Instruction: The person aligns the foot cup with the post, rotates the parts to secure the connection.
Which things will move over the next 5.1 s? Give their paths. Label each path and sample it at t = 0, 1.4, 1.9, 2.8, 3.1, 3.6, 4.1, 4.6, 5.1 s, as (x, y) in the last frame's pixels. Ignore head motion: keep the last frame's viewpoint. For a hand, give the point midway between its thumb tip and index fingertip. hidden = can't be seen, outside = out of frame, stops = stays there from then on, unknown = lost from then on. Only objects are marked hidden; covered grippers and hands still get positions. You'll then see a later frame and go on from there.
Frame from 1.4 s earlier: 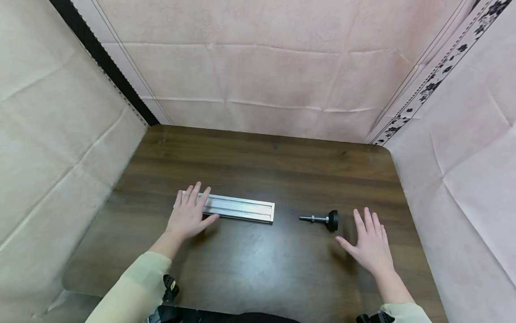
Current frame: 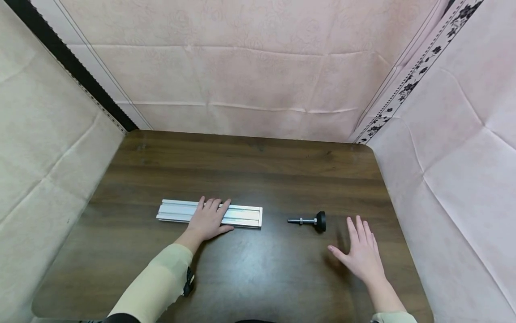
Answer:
silver aluminum profile post: (210, 214) (208, 219) (214, 218) (225, 216) (234, 216) (243, 219) (248, 218) (249, 220) (239, 221)
left hand: (230, 214) (228, 220) (230, 219) (236, 218) (240, 218) (246, 221) (250, 221) (253, 222) (241, 220)
right hand: (338, 232) (339, 231) (337, 231) (325, 224) (310, 219) (287, 216) (268, 215) (254, 211) (239, 212)

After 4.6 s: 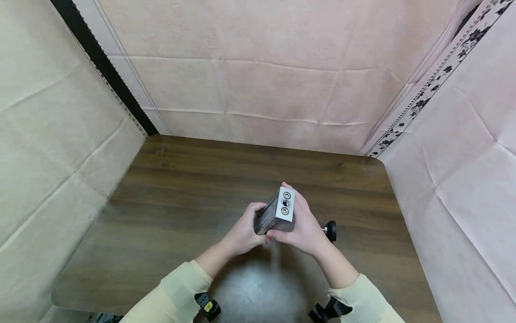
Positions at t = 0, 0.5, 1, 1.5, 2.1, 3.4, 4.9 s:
silver aluminum profile post: (267, 218) (258, 219) (255, 221) stops
left hand: (268, 223) (257, 220) (257, 222) (259, 222) (259, 225) stops
right hand: (270, 211) (257, 211) (252, 211) (252, 211) (251, 214) (335, 227) (327, 222)

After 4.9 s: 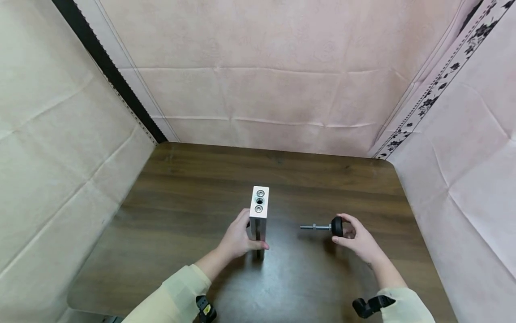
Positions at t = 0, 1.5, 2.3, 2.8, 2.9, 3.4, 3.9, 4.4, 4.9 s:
black foot cup with threaded stem: (330, 227) (278, 163) (256, 166) (249, 166) (250, 165) (245, 171) (246, 170) (252, 169) (252, 166)
right hand: (334, 226) (289, 157) (259, 165) (255, 163) (257, 161) (257, 165) (258, 152) (257, 166) (259, 152)

